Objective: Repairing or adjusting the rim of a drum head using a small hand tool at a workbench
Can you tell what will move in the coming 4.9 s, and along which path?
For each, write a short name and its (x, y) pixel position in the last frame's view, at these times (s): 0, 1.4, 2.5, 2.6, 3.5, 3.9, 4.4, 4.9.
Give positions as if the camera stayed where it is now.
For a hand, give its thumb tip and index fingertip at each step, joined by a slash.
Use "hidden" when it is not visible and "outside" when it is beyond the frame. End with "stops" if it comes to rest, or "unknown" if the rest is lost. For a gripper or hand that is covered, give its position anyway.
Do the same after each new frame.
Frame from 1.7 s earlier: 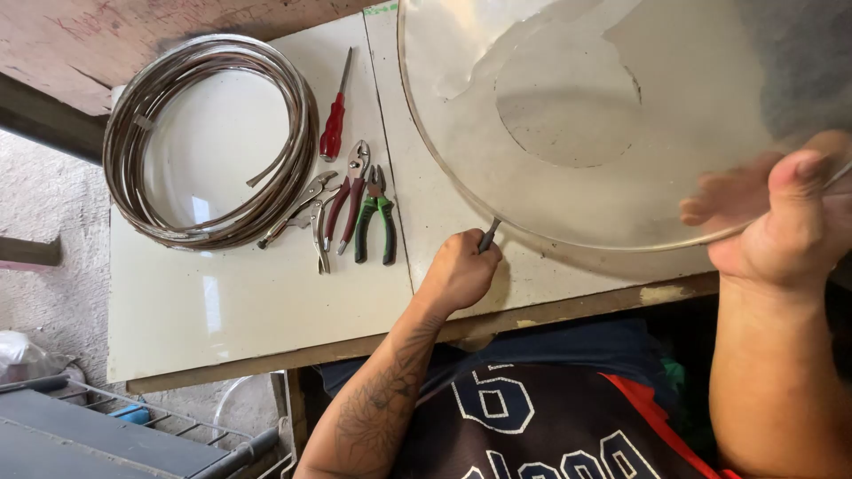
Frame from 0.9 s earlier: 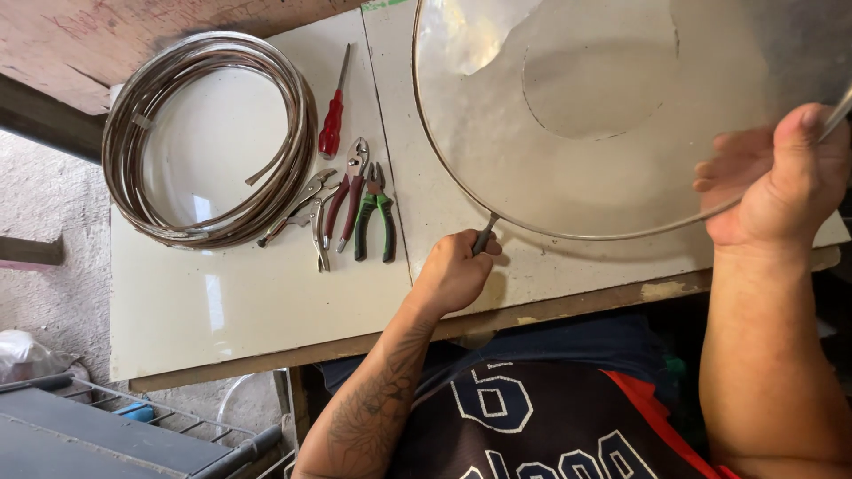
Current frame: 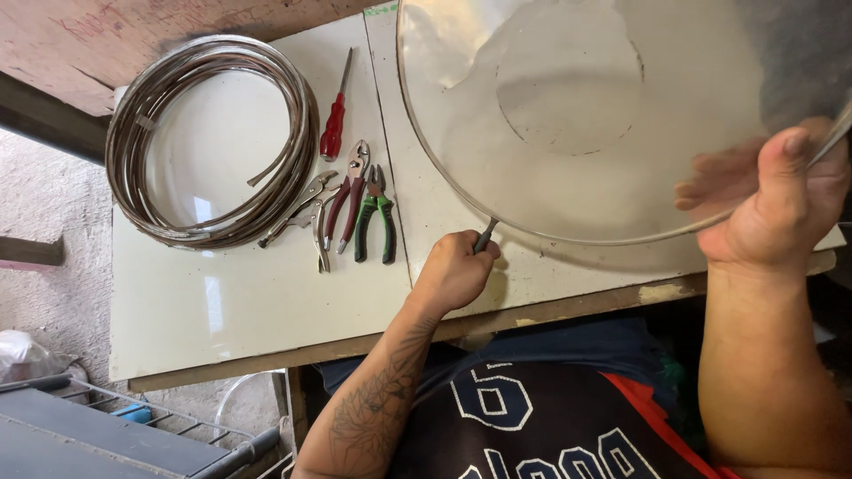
clear drum head with metal rim: (586, 73) (606, 59) (595, 59) (598, 58) (600, 62) (581, 73) (595, 61) (603, 54)
left hand: (489, 252)/(492, 263) (485, 260)/(499, 257) (486, 249)/(473, 267) (480, 260)/(495, 261) (488, 259)/(501, 256) (495, 249)/(485, 265) (487, 252)/(475, 267) (487, 259)/(502, 256)
right hand: (792, 123)/(775, 143) (797, 109)/(769, 118) (764, 87)/(744, 98) (776, 95)/(752, 96) (791, 107)/(769, 110) (783, 125)/(763, 146) (750, 93)/(736, 107) (789, 98)/(761, 101)

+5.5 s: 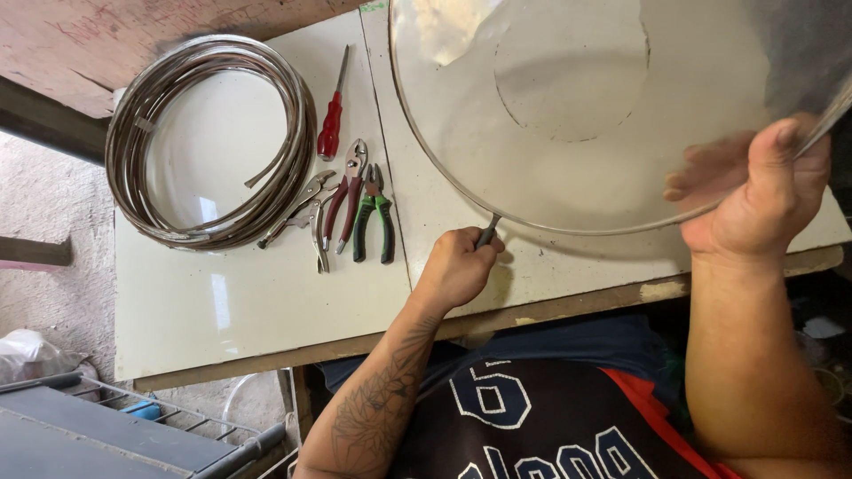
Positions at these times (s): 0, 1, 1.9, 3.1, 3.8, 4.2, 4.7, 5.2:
clear drum head with metal rim: (586, 63) (600, 53) (584, 62) (603, 59) (598, 108) (568, 134) (549, 138) (549, 138)
small dark flat-tipped metal tool: (489, 232) (487, 233) (490, 233) (486, 240) (414, 196) (358, 167) stops
left hand: (487, 248)/(502, 256) (485, 257)/(502, 253) (487, 252)/(504, 255) (489, 255)/(495, 262) (429, 205)/(423, 209) (362, 183)/(357, 174) stops
right hand: (786, 120)/(764, 130) (786, 103)/(763, 97) (787, 122)/(769, 129) (768, 99)/(745, 98) (733, 115)/(721, 135) (657, 147)/(674, 179) (606, 132)/(611, 132) (599, 140)/(602, 144)

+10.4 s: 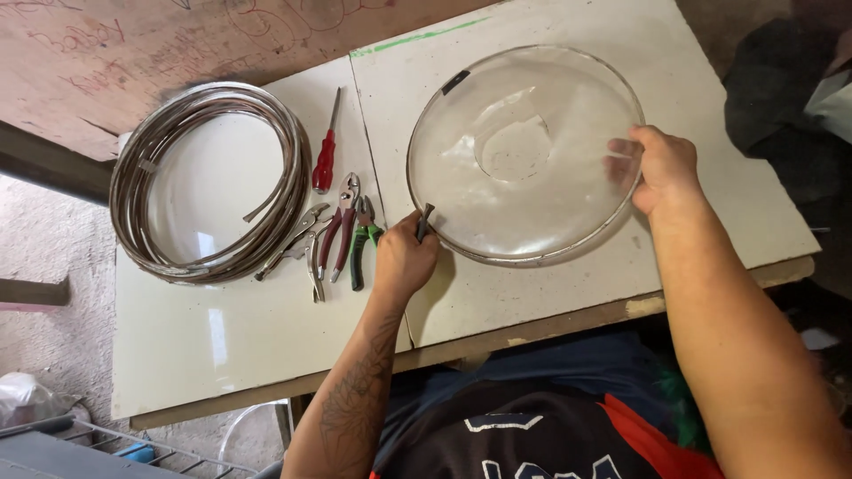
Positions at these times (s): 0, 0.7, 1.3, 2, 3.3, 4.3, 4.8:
clear drum head with metal rim: (522, 152) (552, 127) (560, 113) (554, 114) (571, 105) (546, 122) (564, 105)
small dark flat-tipped metal tool: (423, 222) (448, 284) (471, 276) (470, 272) (468, 264) (470, 265) (474, 270)
left hand: (424, 242)/(418, 246) (447, 305)/(461, 281) (472, 295)/(486, 287) (470, 292)/(484, 288) (464, 288)/(479, 281) (475, 280)/(473, 293) (474, 284)/(465, 298)
right hand: (629, 129)/(632, 136) (680, 130)/(684, 145) (734, 126)/(719, 124) (731, 131)/(715, 126) (737, 123)/(728, 136) (747, 147)/(735, 150) (737, 115)/(732, 107)

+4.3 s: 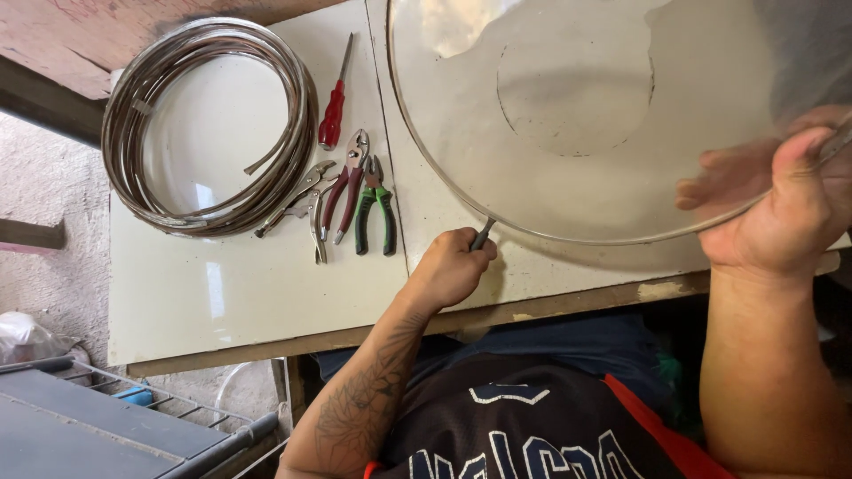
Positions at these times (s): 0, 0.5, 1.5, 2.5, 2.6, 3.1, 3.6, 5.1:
clear drum head with metal rim: (588, 80) (607, 64) (612, 62) (607, 62) (607, 61) (626, 54) (611, 61) (619, 52)
left hand: (487, 251)/(483, 264) (485, 255)/(474, 269) (483, 258)/(499, 258) (488, 252)/(473, 269) (483, 260)/(496, 262) (489, 261)/(505, 258) (489, 253)/(505, 255) (488, 256)/(507, 250)
right hand: (818, 122)/(797, 128) (803, 87)/(795, 79) (811, 103)/(793, 112) (772, 91)/(765, 108) (784, 98)/(776, 107) (817, 97)/(805, 105) (818, 113)/(801, 120) (820, 103)/(801, 115)

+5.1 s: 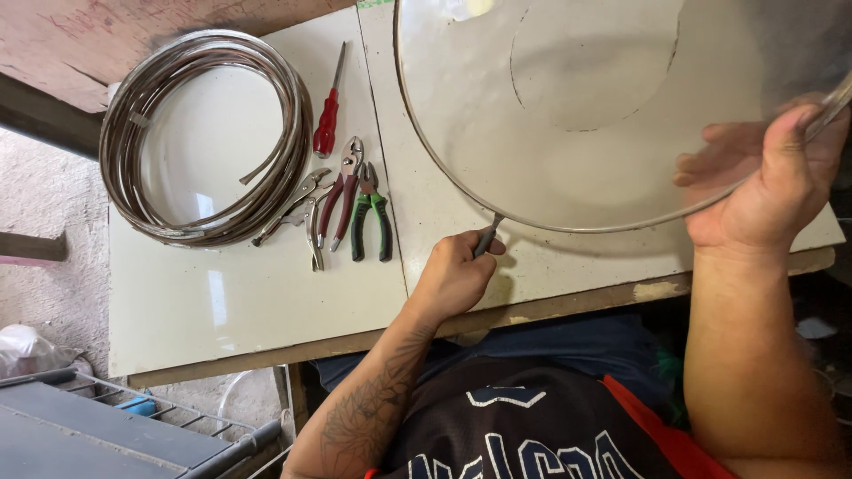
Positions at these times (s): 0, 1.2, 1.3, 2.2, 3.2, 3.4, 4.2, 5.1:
clear drum head with metal rim: (604, 56) (601, 59) (609, 58) (595, 58) (599, 71) (591, 103) (566, 135) (566, 135)
small dark flat-tipped metal tool: (487, 236) (489, 234) (489, 233) (490, 233) (472, 236) (398, 198) (362, 172) (362, 173)
left hand: (482, 260)/(501, 254) (483, 258)/(501, 253) (484, 258)/(500, 246) (485, 255)/(502, 255) (472, 254)/(482, 263) (407, 217)/(405, 202) (364, 187)/(357, 181) (367, 186)/(359, 189)
right hand: (802, 103)/(786, 115) (780, 104)/(773, 115) (795, 107)/(780, 116) (797, 116)/(788, 110) (743, 105)/(732, 125) (715, 122)/(705, 137) (631, 128)/(638, 128) (620, 139)/(623, 141)

